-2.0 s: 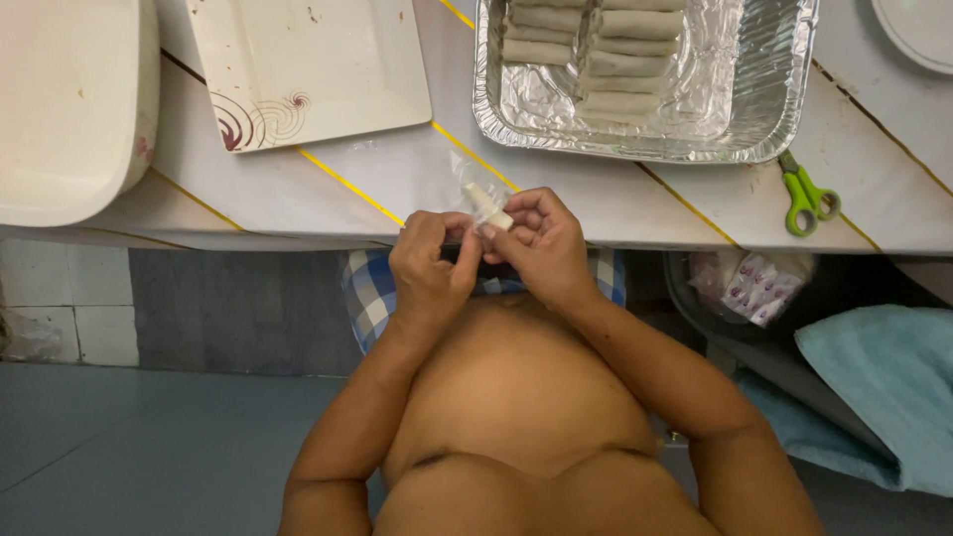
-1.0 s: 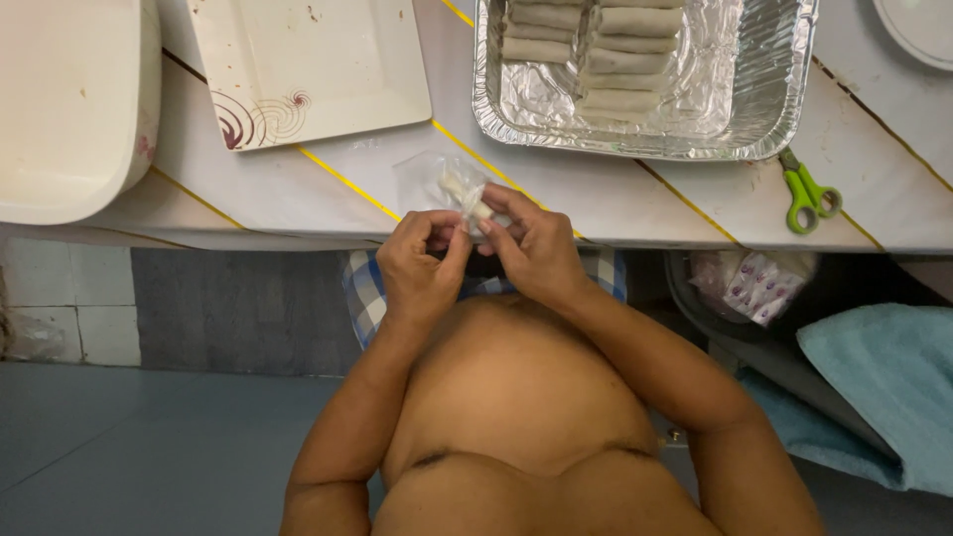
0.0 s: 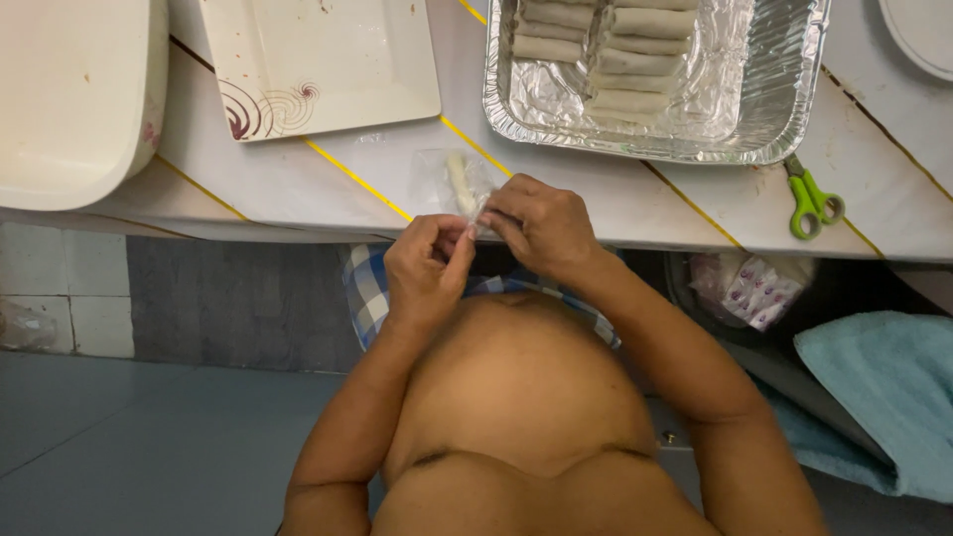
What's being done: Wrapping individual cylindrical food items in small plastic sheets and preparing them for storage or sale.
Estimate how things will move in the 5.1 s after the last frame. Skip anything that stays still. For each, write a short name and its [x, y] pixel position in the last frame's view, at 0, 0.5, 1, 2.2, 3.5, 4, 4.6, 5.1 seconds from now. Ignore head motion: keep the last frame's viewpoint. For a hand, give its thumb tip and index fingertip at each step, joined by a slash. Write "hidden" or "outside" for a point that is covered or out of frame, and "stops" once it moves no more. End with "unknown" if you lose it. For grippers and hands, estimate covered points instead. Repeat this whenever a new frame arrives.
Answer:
white spring roll: [463, 186] [459, 182] [454, 182] [469, 174] [443, 205] [440, 205] [436, 183] [458, 193]
small clear plastic bag: [453, 185] [453, 186] [457, 186] [480, 189] [451, 208] [446, 208] [436, 192] [463, 203]
left hand: [470, 231]/[462, 225] [480, 235]/[454, 232] [486, 246]/[470, 249] [437, 160]/[427, 152] [403, 187]/[380, 173] [425, 244]/[413, 207] [428, 238]/[409, 209] [455, 254]/[448, 243]
right hand: [481, 217]/[486, 210] [475, 219]/[501, 194] [460, 214]/[498, 168] [503, 185]/[505, 183] [484, 202]/[497, 200] [450, 240]/[476, 187] [437, 218]/[473, 171] [480, 204]/[490, 205]

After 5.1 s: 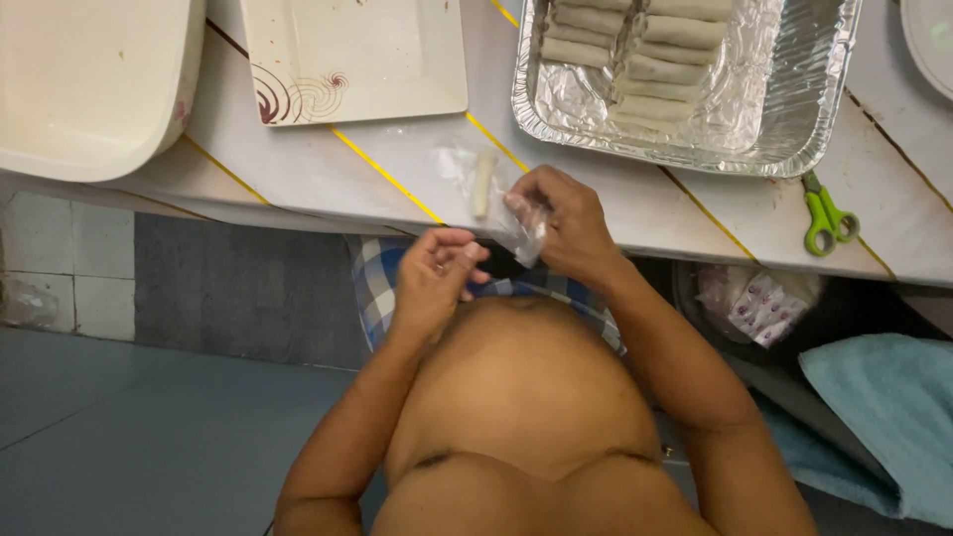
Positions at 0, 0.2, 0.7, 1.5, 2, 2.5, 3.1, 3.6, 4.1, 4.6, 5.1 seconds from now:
white spring roll: [482, 186] [497, 220] [505, 238] [513, 216] [498, 204] [497, 203] [486, 202] [483, 205] [502, 203] [536, 209] [514, 210]
small clear plastic bag: [487, 197] [519, 225] [527, 244] [521, 233] [509, 224] [505, 221] [495, 219] [499, 215] [516, 214] [554, 212] [538, 216]
left hand: [474, 247]/[467, 237] [467, 237]/[485, 236] [460, 224]/[457, 236] [471, 226]/[467, 239] [487, 239]/[453, 217] [483, 235]/[455, 224] [487, 249]/[458, 233] [480, 243]/[450, 220] [470, 193]/[426, 156] [498, 180]/[494, 189] [486, 163]/[479, 181]
right hand: [504, 198]/[513, 200] [526, 213]/[534, 217] [533, 248]/[542, 229] [519, 257]/[537, 242] [499, 260]/[531, 256] [506, 231]/[531, 225] [493, 232]/[516, 215] [520, 205]/[526, 194] [529, 210]/[532, 190] [565, 205]/[579, 176] [536, 235]/[542, 213]

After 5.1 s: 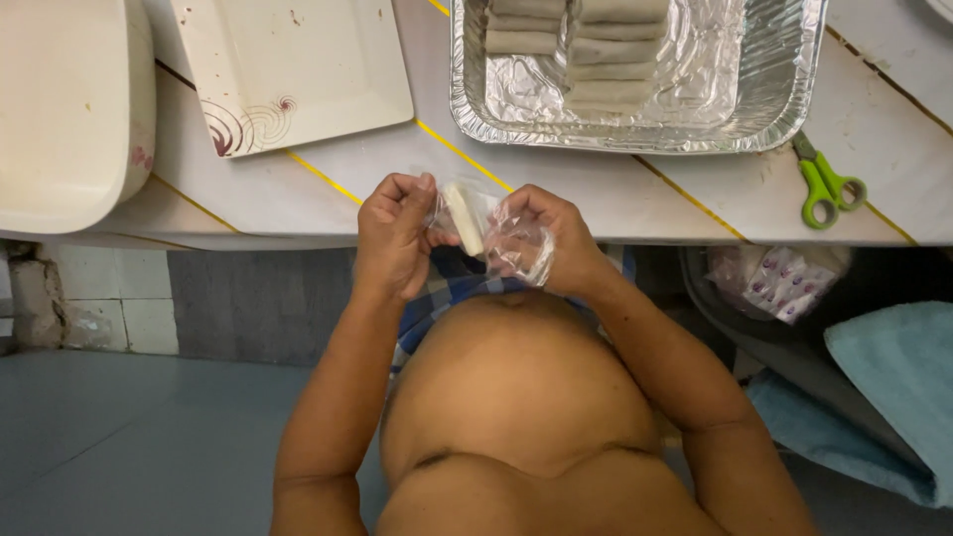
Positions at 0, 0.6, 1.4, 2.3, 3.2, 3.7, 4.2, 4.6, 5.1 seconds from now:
white spring roll: [463, 220] [453, 205] [439, 211] [435, 201] [441, 208] [439, 209] [446, 205] [442, 208] [457, 206]
small clear plastic bag: [488, 225] [473, 211] [455, 211] [450, 205] [447, 211] [444, 213] [449, 214] [447, 212] [458, 209]
left hand: [426, 177]/[424, 195] [415, 163]/[408, 172] [418, 198]/[395, 174] [393, 195]/[367, 170] [473, 260]/[462, 247] [491, 280]/[456, 237] [438, 247]/[433, 245] [438, 247]/[427, 233] [431, 239]/[424, 232]
right hand: [488, 244]/[495, 220] [493, 221]/[506, 198] [455, 237]/[467, 189] [471, 205]/[476, 194] [481, 229]/[497, 242] [479, 236]/[491, 226] [484, 250]/[484, 229] [476, 233]/[471, 228] [478, 227]/[483, 208]

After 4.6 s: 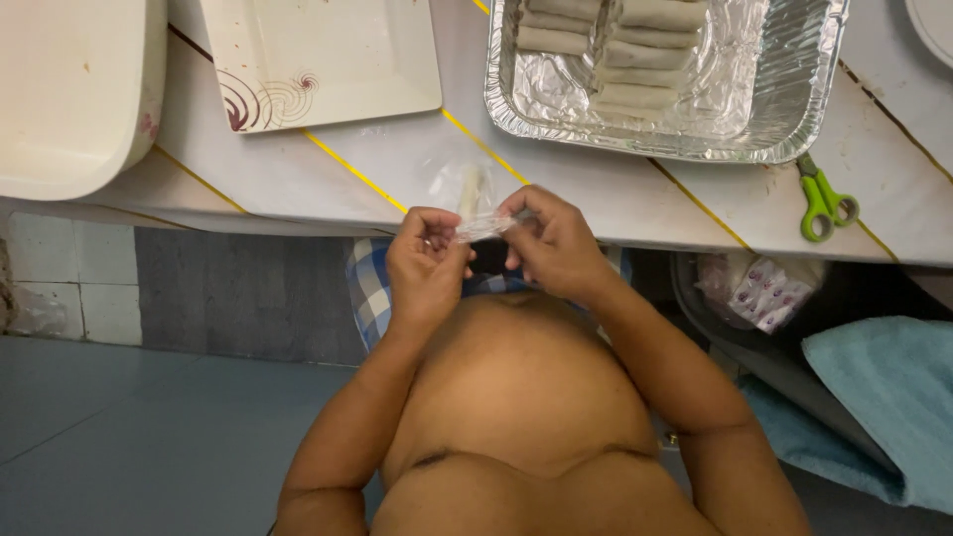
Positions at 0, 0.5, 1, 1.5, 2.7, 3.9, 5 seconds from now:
white spring roll: [471, 198] [488, 196] [502, 206] [501, 208] [486, 190] stops
small clear plastic bag: [475, 203] [489, 199] [505, 199] [502, 200] [485, 190] [487, 196] [486, 200]
left hand: [462, 237]/[452, 222] [458, 229]/[453, 220] [532, 255]/[521, 246] [480, 217]/[475, 208] [479, 228]/[474, 233] [448, 196]/[438, 183] [423, 189]/[429, 192]
right hand: [504, 225]/[499, 220] [509, 218]/[514, 200] [539, 195]/[557, 177] [538, 222]/[537, 228] [494, 222]/[539, 234] [498, 234]/[520, 238] [507, 237]/[524, 242]

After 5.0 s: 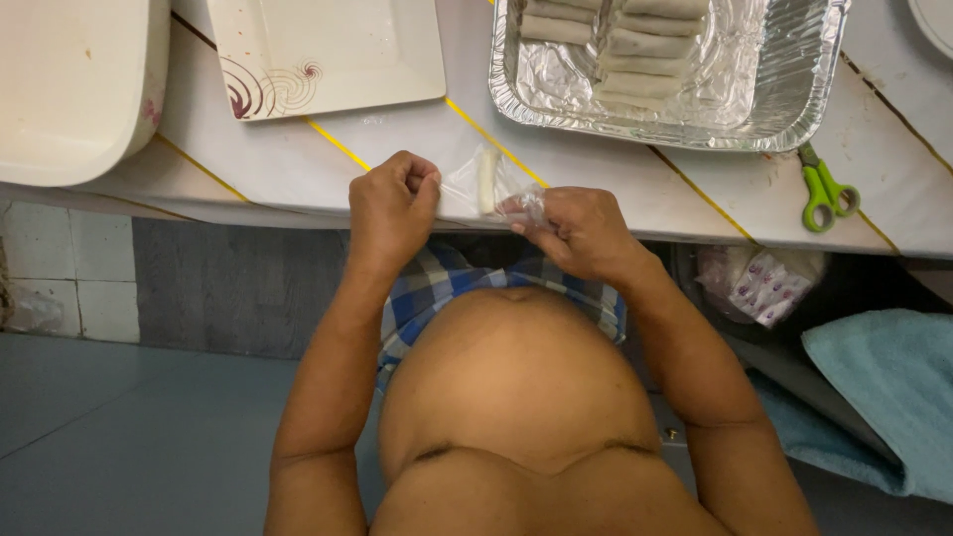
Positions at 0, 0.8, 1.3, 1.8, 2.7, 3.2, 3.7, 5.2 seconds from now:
white spring roll: [487, 182] [485, 177] [492, 179] [498, 184] [492, 198] [488, 199] [485, 197] [470, 195]
small clear plastic bag: [490, 188] [494, 182] [500, 183] [509, 187] [502, 202] [499, 202] [492, 204] [479, 203]
left hand: [427, 176]/[432, 180] [430, 186]/[433, 189] [425, 186]/[431, 187] [466, 209]/[451, 187] [451, 204]/[438, 195] [443, 203]/[430, 194] [435, 205]/[424, 199] [476, 246]/[447, 232]
right hand: [511, 223]/[529, 229] [522, 209]/[538, 216] [535, 211]/[544, 200] [545, 205]/[541, 211] [508, 224]/[514, 233] [513, 241]/[517, 236] [506, 250]/[520, 252] [496, 283]/[486, 202]

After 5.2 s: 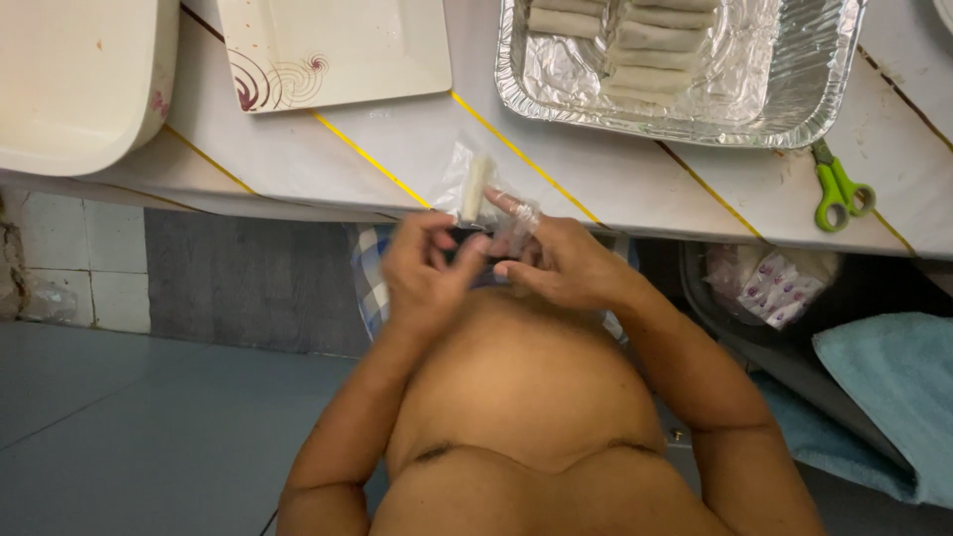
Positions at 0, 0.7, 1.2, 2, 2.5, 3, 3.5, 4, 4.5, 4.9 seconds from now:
white spring roll: [475, 188] [478, 187] [473, 191] [471, 180] [473, 183] [488, 173] [482, 169] stops
small clear plastic bag: [484, 197] [482, 197] [479, 201] [483, 199] [487, 197] [494, 182] [486, 186] stops
left hand: [480, 240]/[451, 225] [502, 246]/[497, 245] [513, 264]/[511, 261] [519, 264]/[517, 261] [429, 167]/[400, 142] [441, 173]/[446, 164] [452, 178]/[442, 161] [514, 246]/[477, 219] [508, 240]/[506, 235] [503, 243]/[501, 240]
right hand: [499, 277]/[490, 195] [525, 234]/[544, 224] [473, 207]/[500, 174] [474, 188]/[498, 167] [502, 177]/[510, 179] [528, 161]/[521, 165] [489, 181]/[514, 187] [470, 182]/[520, 190] [468, 181]/[521, 180] [473, 193]/[512, 183]

